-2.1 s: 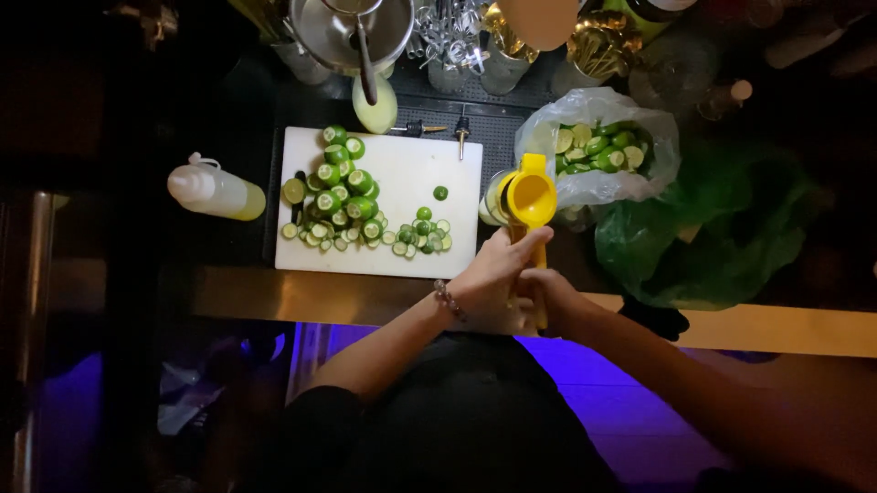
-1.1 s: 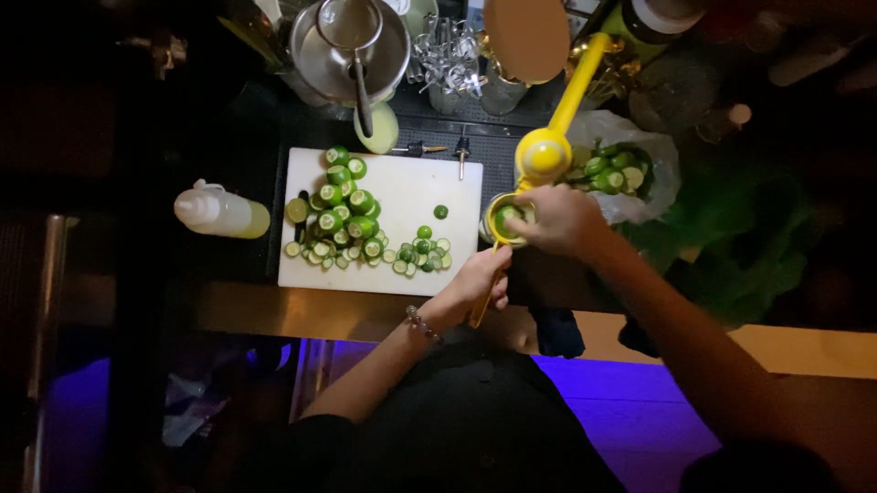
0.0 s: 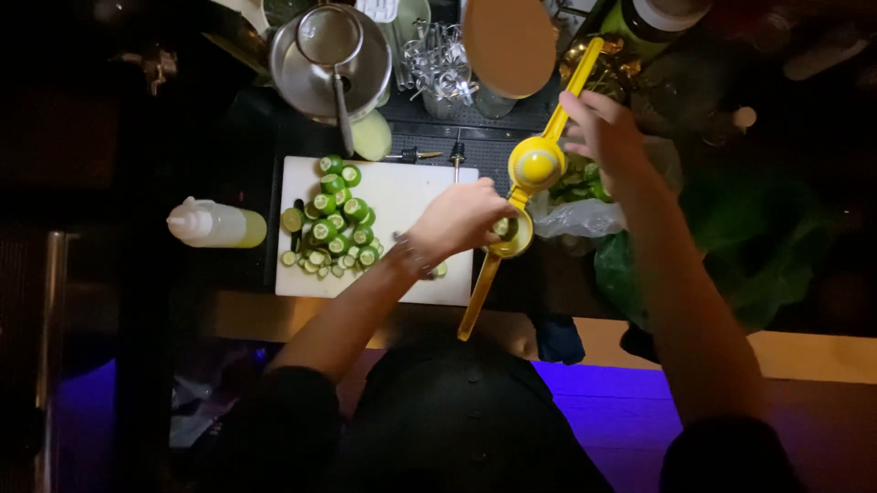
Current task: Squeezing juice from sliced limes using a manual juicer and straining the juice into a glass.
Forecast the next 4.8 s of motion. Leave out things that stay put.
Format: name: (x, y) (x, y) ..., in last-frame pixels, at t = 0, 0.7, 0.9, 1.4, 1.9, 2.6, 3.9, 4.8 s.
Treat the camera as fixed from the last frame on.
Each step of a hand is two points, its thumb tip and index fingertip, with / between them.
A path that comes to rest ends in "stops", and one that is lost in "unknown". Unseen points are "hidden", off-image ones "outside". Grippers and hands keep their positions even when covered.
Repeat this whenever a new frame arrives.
yellow citrus squeezer: (521, 200) (508, 227) (500, 218) (508, 223) (494, 217) (507, 195) (508, 230) (501, 223)
cut lime half: (503, 226) hidden hidden hidden (486, 218) (492, 226) hidden hidden
cut lime half: hidden hidden hidden hidden hidden (329, 231) hidden (491, 225)
left hand: (493, 237)/(509, 221) (487, 240)/(516, 273) (521, 251)/(523, 263) (531, 254)/(528, 273) (500, 253)/(509, 264) (369, 239)/(351, 239) (486, 239)/(510, 260) (497, 244)/(506, 276)
right hand: (570, 96)/(565, 100) (505, 294)/(505, 264) (531, 278)/(538, 267) (510, 287)/(506, 292) (538, 220)/(530, 239) (503, 236)/(521, 225) (493, 338)/(492, 287) (510, 272)/(526, 268)

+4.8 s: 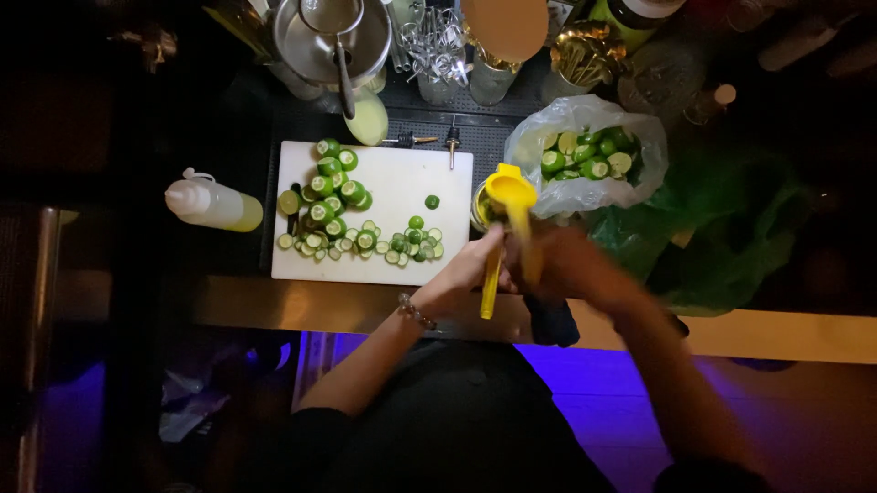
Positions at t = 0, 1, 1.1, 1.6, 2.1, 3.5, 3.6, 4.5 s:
yellow citrus squeezer: (504, 205) (519, 182) (519, 182) (530, 184) (530, 203) (524, 184) (522, 181) (514, 191)
round-headed desk lamp: (506, 25) (506, 25) (506, 25) (506, 25) (506, 25) (506, 25) (506, 25) outside
cut lime half: (366, 240) (367, 238) (378, 234) hidden hidden (501, 217) (501, 215) hidden
left hand: (499, 227)/(508, 259) (375, 252)/(366, 236) (387, 248)/(384, 232) (511, 220)/(508, 217) (467, 213)/(483, 238) (505, 245)/(500, 272) (505, 247)/(499, 271) (443, 249)/(448, 249)
right hand: (513, 254)/(528, 251) (589, 182)/(623, 174) (585, 162)/(610, 157) (559, 96)/(553, 103) (530, 255)/(536, 228) (496, 225)/(517, 215) (496, 225)/(522, 220) (470, 71)/outside

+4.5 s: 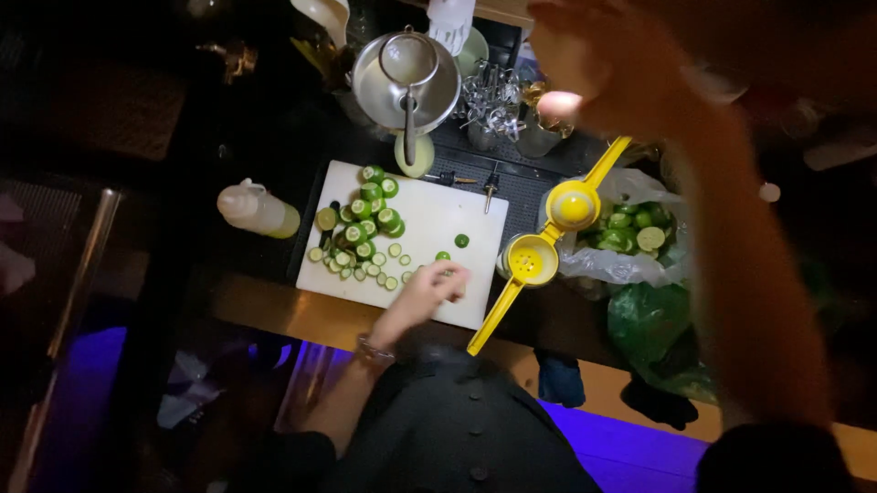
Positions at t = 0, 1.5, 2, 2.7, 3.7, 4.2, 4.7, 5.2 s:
yellow citrus squeezer: (551, 234) (546, 222) (534, 222) (548, 267) (520, 246) (539, 247) (540, 242) (552, 216)
round-headed desk lamp: (575, 48) (629, 29) stops
cut lime half: hidden (554, 257) (552, 263) (551, 271) hidden hidden (536, 241) (536, 245)
left hand: (464, 278)/(467, 278) (526, 270)/(547, 253) (530, 263)/(528, 252) (449, 242)/(447, 265) (519, 285)/(523, 282) (546, 262)/(538, 295) (536, 279)/(538, 283) (492, 253)/(490, 262)
right hand: (525, 120)/(549, 9) (565, 186)/(607, 153) (558, 176)/(563, 177) (558, 249)/(552, 231) (481, 320)/(476, 325) (514, 307)/(510, 315) (630, 203)/(566, 232) (530, 263)/(554, 254)

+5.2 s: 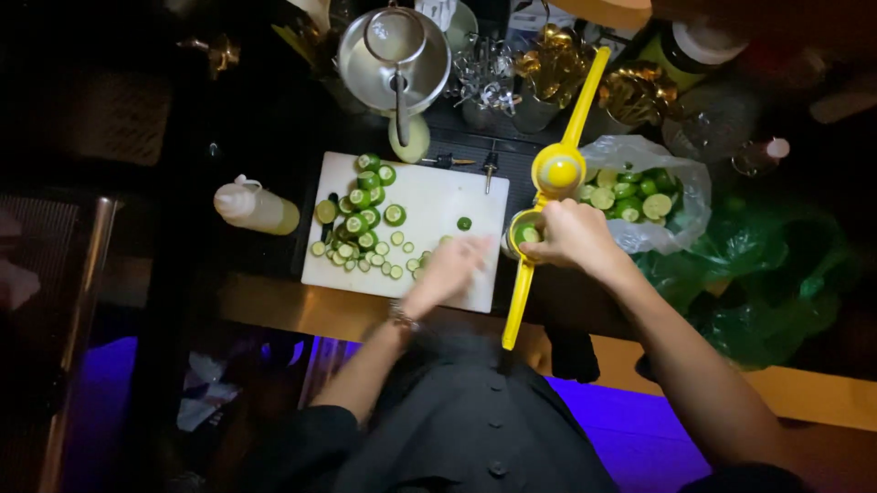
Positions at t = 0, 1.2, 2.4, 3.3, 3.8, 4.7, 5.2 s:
yellow citrus squeezer: (544, 201) (565, 252) (536, 243) (542, 214) (547, 201) (545, 210) (535, 231)
cut lime half: hidden (572, 258) hidden (522, 244) hidden hidden hidden
cut lime half: hidden hidden hidden hidden (383, 169) (537, 241) hidden
left hand: (486, 245)/(485, 254) (465, 238)/(461, 250) (544, 270)/(525, 296) (511, 272)/(519, 295) (390, 169)/(373, 129) (532, 255)/(522, 245) (510, 250)/(531, 281)
right hand: (525, 251)/(550, 240) (585, 189)/(590, 191) (516, 308)/(515, 304) (524, 260)/(542, 247) (588, 226)/(608, 208) (575, 123)/(570, 123) (507, 343)/(523, 284)

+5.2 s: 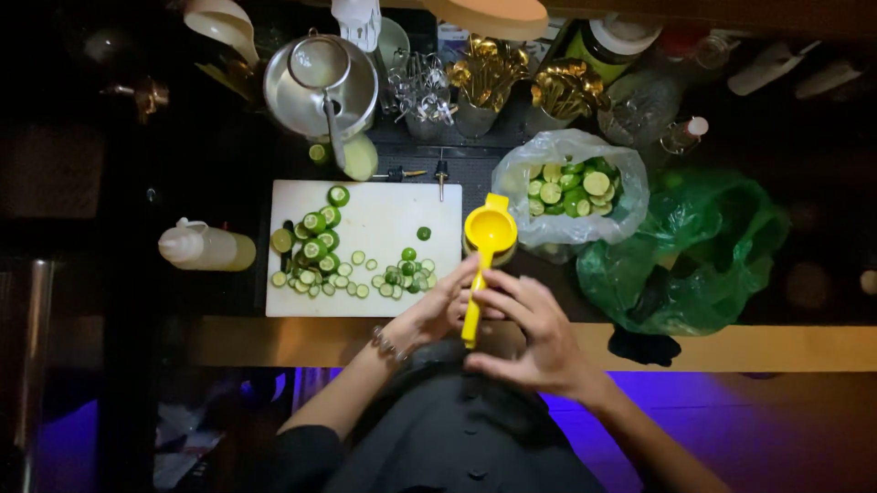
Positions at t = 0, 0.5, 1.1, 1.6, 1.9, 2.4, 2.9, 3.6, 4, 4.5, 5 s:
yellow citrus squeezer: (489, 237) (496, 234) (484, 229) (498, 204) (498, 204) (496, 210) (507, 208) (491, 231) (495, 233) (529, 226) (509, 219)
cut lime half: hidden hidden (479, 231) (489, 239) (567, 194) hidden hidden hidden hidden hidden hidden
cut lime half: (318, 152) (318, 152) (318, 152) (368, 177) (400, 193) (457, 221) (496, 236) hidden hidden (502, 243) (497, 252)
left hand: (470, 258)/(495, 287) (519, 263)/(513, 290) (488, 265)/(498, 280) (437, 248)/(438, 274) (327, 153)/(309, 131) (466, 252)/(470, 220) (499, 247)/(493, 227) (514, 259)/(515, 266) (512, 260)/(508, 284) (479, 273)/(479, 295) (461, 283)/(464, 303)
right hand: (469, 353)/(478, 293) (497, 299)/(496, 315) (522, 216)/(513, 269) (489, 255)/(511, 241) (554, 209)/(576, 198) (524, 104)/(533, 90) (536, 108)/(537, 98) (490, 313)/(489, 313) (493, 292)/(496, 311) (561, 169)/(516, 230) (479, 268)/(491, 253)

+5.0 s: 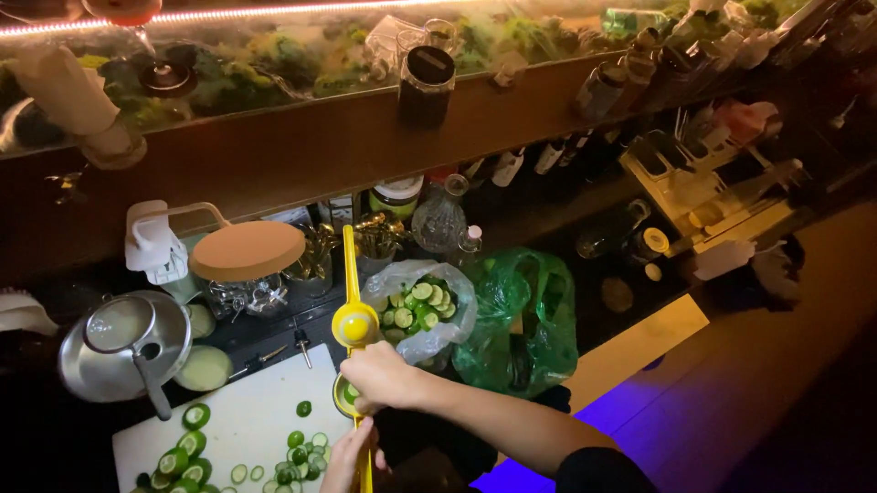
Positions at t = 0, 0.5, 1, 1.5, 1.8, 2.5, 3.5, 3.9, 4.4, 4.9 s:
yellow citrus squeezer: (356, 353) (355, 357) (355, 357) (356, 347) (357, 350) (354, 384) (357, 375) (360, 367) (347, 354) (335, 366)
cut lime half: (192, 444) (192, 444) (210, 422) hidden hidden hidden hidden (361, 381) (343, 397) hidden
cut lime half: (196, 416) (196, 416) (196, 416) (196, 416) (196, 416) (196, 416) (196, 416) (196, 416) (196, 416) (181, 435)
left hand: (362, 422)/(376, 440) (198, 469)/(170, 454) (227, 466)/(211, 447) (356, 392)/(363, 376) (362, 396)/(358, 389) (342, 401)/(374, 398) (376, 387)/(382, 411) (366, 412)/(381, 420) (374, 407)/(388, 417) (190, 432)/(179, 433)
right hand: (363, 404)/(367, 384) (409, 345)/(420, 323) (387, 361)/(395, 351) (338, 305)/(354, 269) (343, 285)/(358, 261) outside/(365, 458) (372, 426)/(393, 423) (380, 294)/(362, 330) (362, 397)/(382, 371) (386, 340)/(400, 305)

